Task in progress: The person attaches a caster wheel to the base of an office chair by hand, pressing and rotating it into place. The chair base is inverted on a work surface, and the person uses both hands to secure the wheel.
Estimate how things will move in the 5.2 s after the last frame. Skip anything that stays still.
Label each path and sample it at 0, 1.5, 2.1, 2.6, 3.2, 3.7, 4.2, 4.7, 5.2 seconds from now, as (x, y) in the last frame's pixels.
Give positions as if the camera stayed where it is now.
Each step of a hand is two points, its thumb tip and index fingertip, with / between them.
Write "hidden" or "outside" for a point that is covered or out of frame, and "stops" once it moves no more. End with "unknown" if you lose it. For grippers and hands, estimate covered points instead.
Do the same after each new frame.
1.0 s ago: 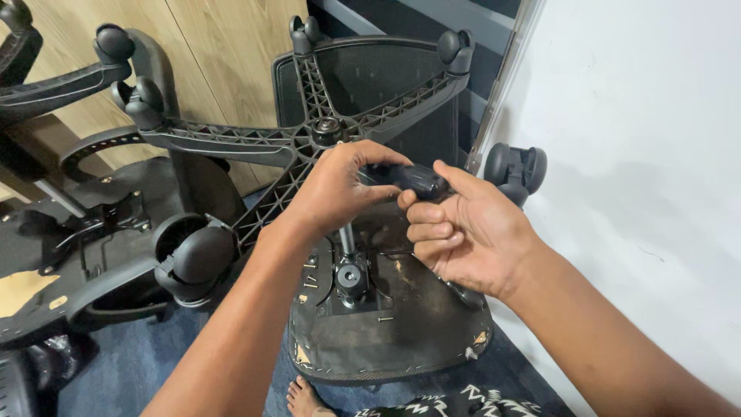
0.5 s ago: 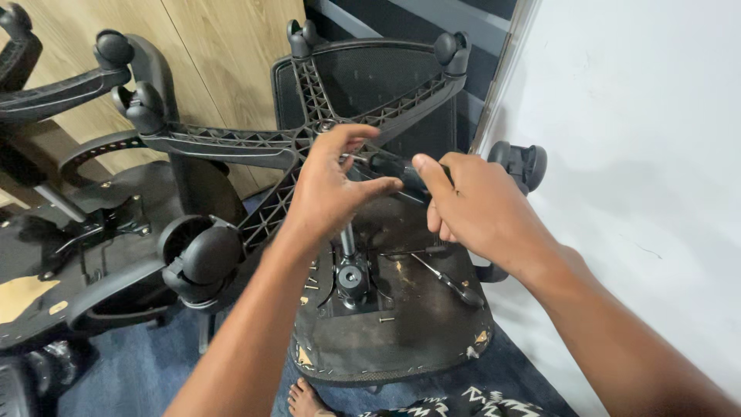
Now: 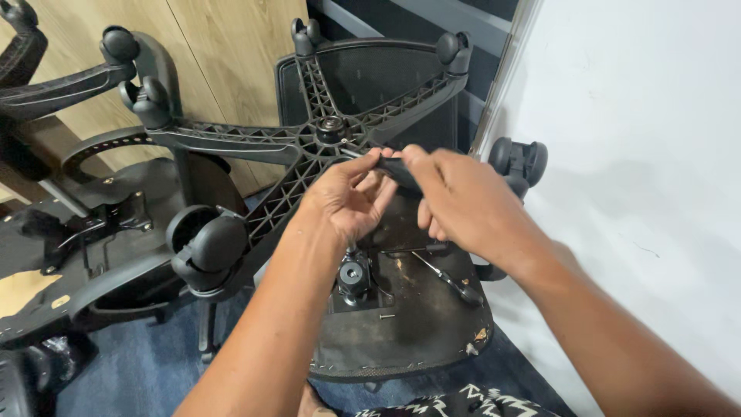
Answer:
black-handled screwdriver: (396, 169) (390, 153) (394, 143) (395, 150) (390, 177) (391, 176) (389, 172) (395, 170) (388, 170)
right hand: (411, 156)/(421, 188) (391, 147)/(401, 167) (394, 142)/(417, 164) (398, 155)/(427, 173) (384, 187)/(385, 171) (380, 177)/(398, 205) (386, 190)/(377, 155) (395, 187)/(393, 166) (383, 183)/(380, 157)

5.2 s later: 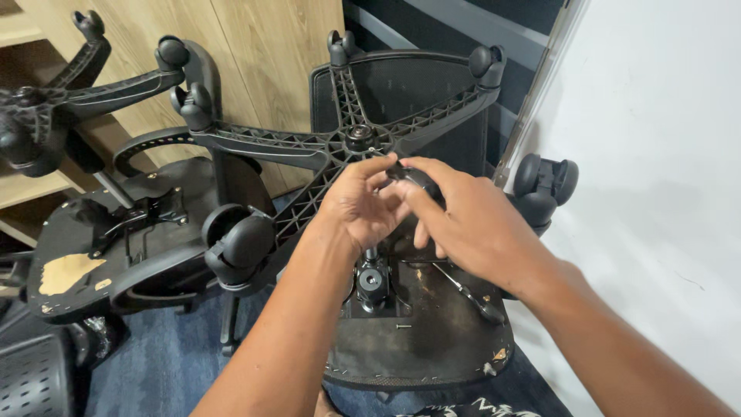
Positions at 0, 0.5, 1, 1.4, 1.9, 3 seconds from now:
right hand: (408, 190)/(406, 164) (413, 176)/(422, 192) (409, 186)/(411, 168) (418, 182)/(423, 157) (415, 185)/(422, 157) (409, 168)/(425, 192)

